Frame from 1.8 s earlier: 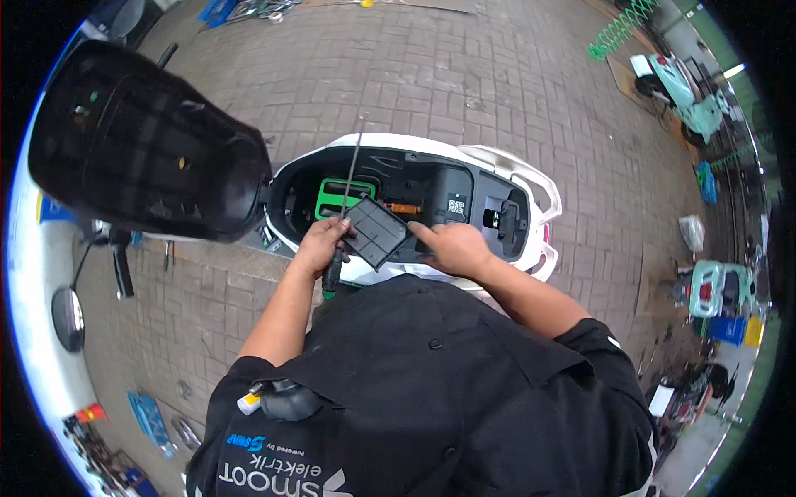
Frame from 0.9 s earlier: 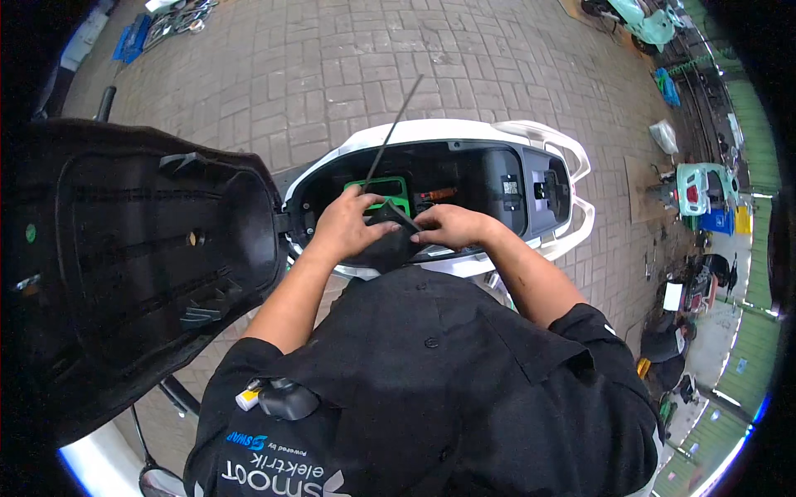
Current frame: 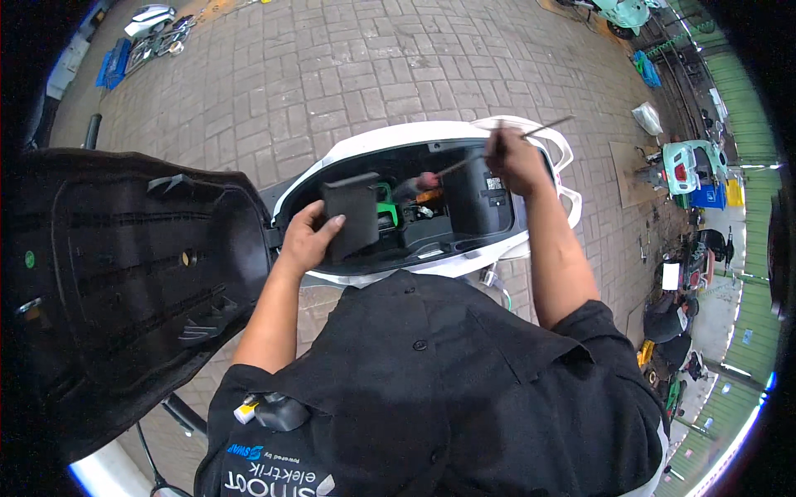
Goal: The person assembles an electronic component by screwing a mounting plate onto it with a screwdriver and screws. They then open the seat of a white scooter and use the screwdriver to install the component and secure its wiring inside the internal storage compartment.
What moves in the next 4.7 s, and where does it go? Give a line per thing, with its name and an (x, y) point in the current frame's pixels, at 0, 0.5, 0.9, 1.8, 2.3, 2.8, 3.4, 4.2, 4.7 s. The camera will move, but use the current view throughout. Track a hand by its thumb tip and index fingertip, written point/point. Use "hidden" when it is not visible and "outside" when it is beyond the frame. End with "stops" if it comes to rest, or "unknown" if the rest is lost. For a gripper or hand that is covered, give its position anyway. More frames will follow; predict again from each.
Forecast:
black plastic cover panel: (352, 215) (399, 198) (413, 202) (414, 207) (420, 203) (418, 208) (418, 205) (421, 196) (420, 195)
long screwdriver with green and black handle: (466, 162) (566, 213) (574, 214) (570, 222) (565, 221) (562, 222) (562, 230) (544, 222) (466, 243)
left hand: (345, 222)/(341, 216) (395, 209)/(376, 192) (401, 208)/(377, 203) (391, 211)/(380, 217) (406, 209)/(389, 215) (407, 210)/(385, 220) (397, 208)/(382, 208) (414, 206)/(386, 214) (415, 233)/(414, 225)
right hand: (499, 126)/(490, 147) (604, 181)/(592, 205) (603, 181)/(596, 206) (591, 194)/(587, 218) (583, 192)/(581, 217) (580, 191)/(576, 220) (583, 199)/(576, 228) (559, 191)/(559, 220) (488, 201)/(481, 232)

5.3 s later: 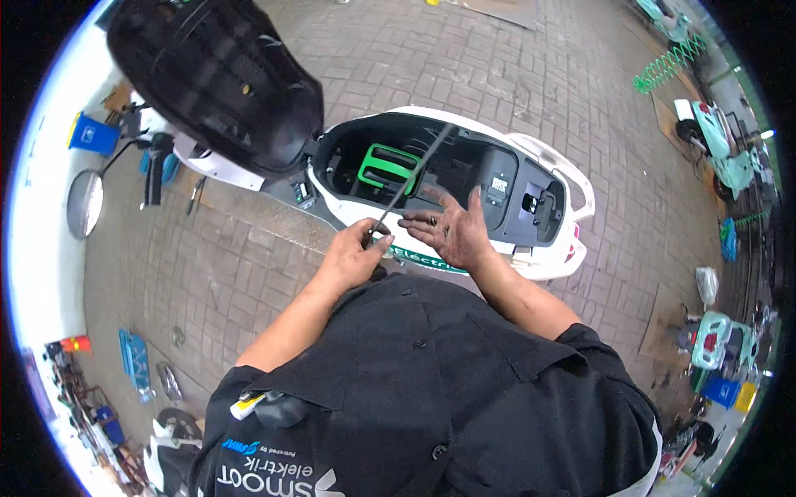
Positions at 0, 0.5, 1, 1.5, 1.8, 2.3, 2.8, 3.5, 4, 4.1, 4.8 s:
long screwdriver with green and black handle: (389, 209) (378, 268) (266, 290) (246, 265) (280, 238) (452, 220) (475, 198) (469, 194) (469, 192) (470, 193) (469, 182)
left hand: (390, 239)/(382, 232) (377, 283)/(379, 256) (251, 298)/(257, 289) (250, 274)/(260, 277) (279, 237)/(296, 248) (444, 214)/(433, 230) (450, 216)/(465, 183) (452, 216)/(460, 181) (455, 215)/(461, 179) (456, 215)/(462, 180) (457, 212)/(459, 172)
right hand: (480, 182)/(421, 189) (400, 214)/(358, 238) (274, 278)/(281, 292) (286, 318)/(301, 295) (347, 297)/(364, 271) (493, 257)/(503, 239) (500, 224)/(515, 214) (486, 214)/(501, 201) (488, 213)/(503, 201) (488, 213)/(503, 201) (487, 192)/(507, 187)

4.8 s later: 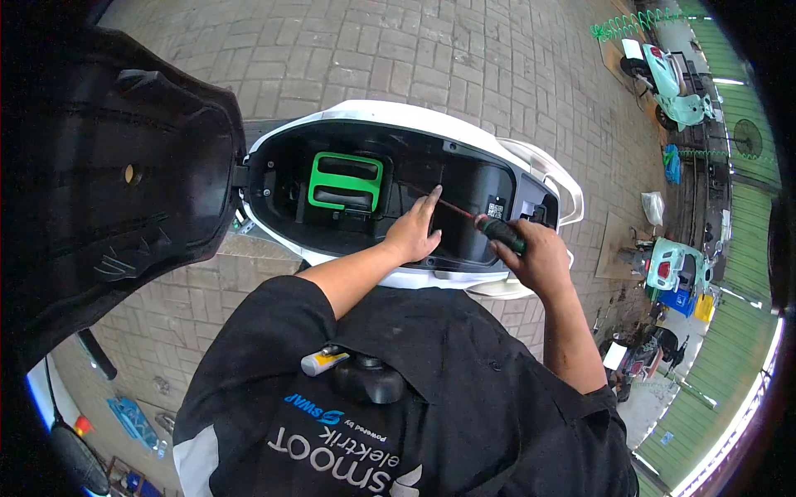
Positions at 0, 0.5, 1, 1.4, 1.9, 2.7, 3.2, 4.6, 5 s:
long screwdriver with green and black handle: (460, 211) (457, 162) (457, 165) (462, 175) (464, 177) (465, 198) (471, 190) stops
left hand: (441, 233)/(439, 186) (454, 172)/(461, 164) (455, 178)/(456, 168) (455, 184)/(453, 174) (455, 190)/(455, 179) (485, 201)/(478, 192) (495, 200)/(480, 192) (481, 188)/(470, 187) (482, 191)/(470, 190)
right hand: (495, 245)/(513, 231) (496, 177)/(517, 151) (489, 182)/(517, 167) (489, 173)/(521, 181) (486, 179)/(522, 191) (505, 218)/(512, 187) (509, 199)/(530, 191) (501, 184)/(523, 186) (506, 199)/(523, 181)

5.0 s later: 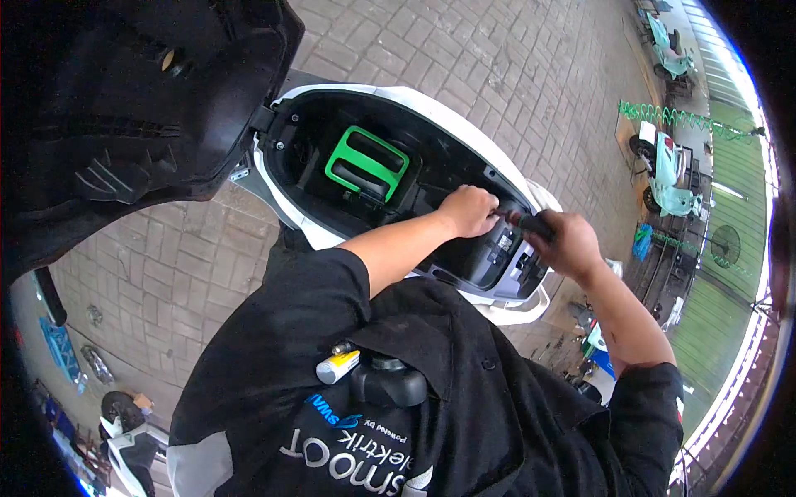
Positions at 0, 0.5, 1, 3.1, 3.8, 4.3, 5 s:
long screwdriver with green and black handle: (490, 211) (493, 214) (491, 217) (486, 224) (468, 309) (469, 312) (448, 312)
left hand: (496, 220)/(485, 214) (492, 221)/(484, 216) (489, 224)/(481, 220) (480, 227)/(470, 221) (460, 310)/(467, 298) (461, 303)/(482, 292) (440, 301)/(450, 291)
right hand: (526, 237)/(542, 226) (531, 245)/(546, 233) (535, 251)/(542, 232) (524, 254)/(533, 259) (519, 287)/(471, 262) (523, 291)/(490, 264) (514, 286)/(474, 266)

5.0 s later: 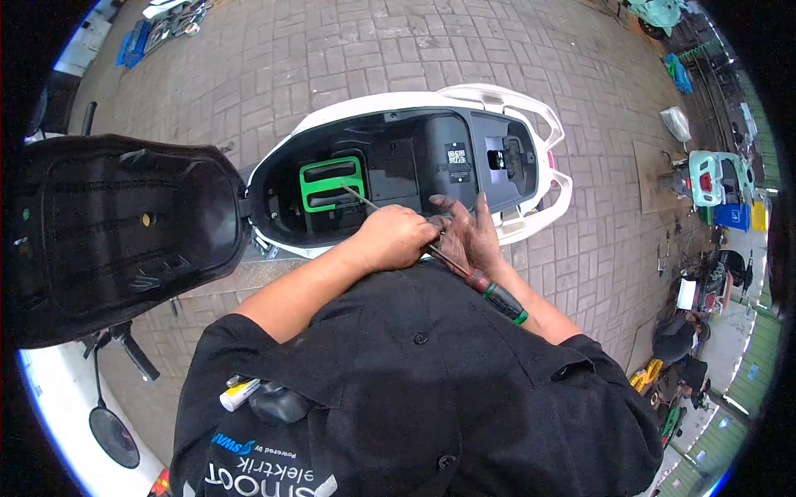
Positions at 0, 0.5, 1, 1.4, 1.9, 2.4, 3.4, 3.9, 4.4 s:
long screwdriver with green and black handle: (438, 255) (440, 248) (439, 249) (411, 236) (400, 226) (437, 226) stops
left hand: (422, 249)/(427, 235) (421, 247)/(430, 236) (423, 249)/(427, 234) (394, 241)/(393, 225) (357, 223)/(354, 210) (339, 204)/(341, 201) (338, 184)/(342, 182) (332, 183)/(339, 181) (341, 188)/(345, 184)
right hand: (484, 189)/(434, 199) (481, 188)/(432, 199) (469, 185)/(430, 199) (469, 247)/(461, 237) (461, 260)/(463, 236) (516, 272)/(510, 246) stops

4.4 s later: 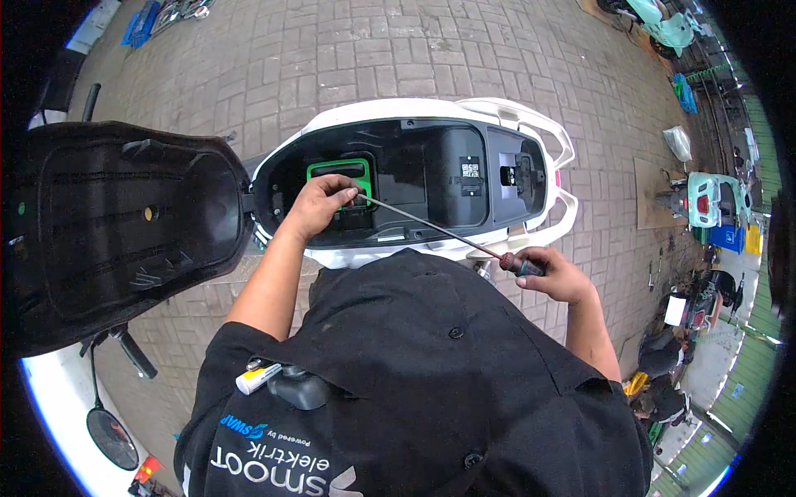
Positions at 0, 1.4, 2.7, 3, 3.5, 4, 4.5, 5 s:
long screwdriver with green and black handle: (449, 234) (440, 217) (435, 207) (432, 206) (422, 203) (420, 196) stops
left hand: (353, 193)/(356, 189) (392, 215)/(385, 194) (391, 215)/(384, 196) (392, 218)/(386, 199) (384, 204)/(381, 190) (448, 205)/(441, 199) (446, 207)/(440, 196) (435, 200)/(439, 190)
right hand: (518, 284)/(514, 260) (485, 243)/(485, 228) (452, 203)/(462, 205) (444, 206)/(455, 205) (432, 201)/(440, 200) (437, 208)/(433, 177) (447, 190)/(474, 187) (471, 205)/(464, 178)

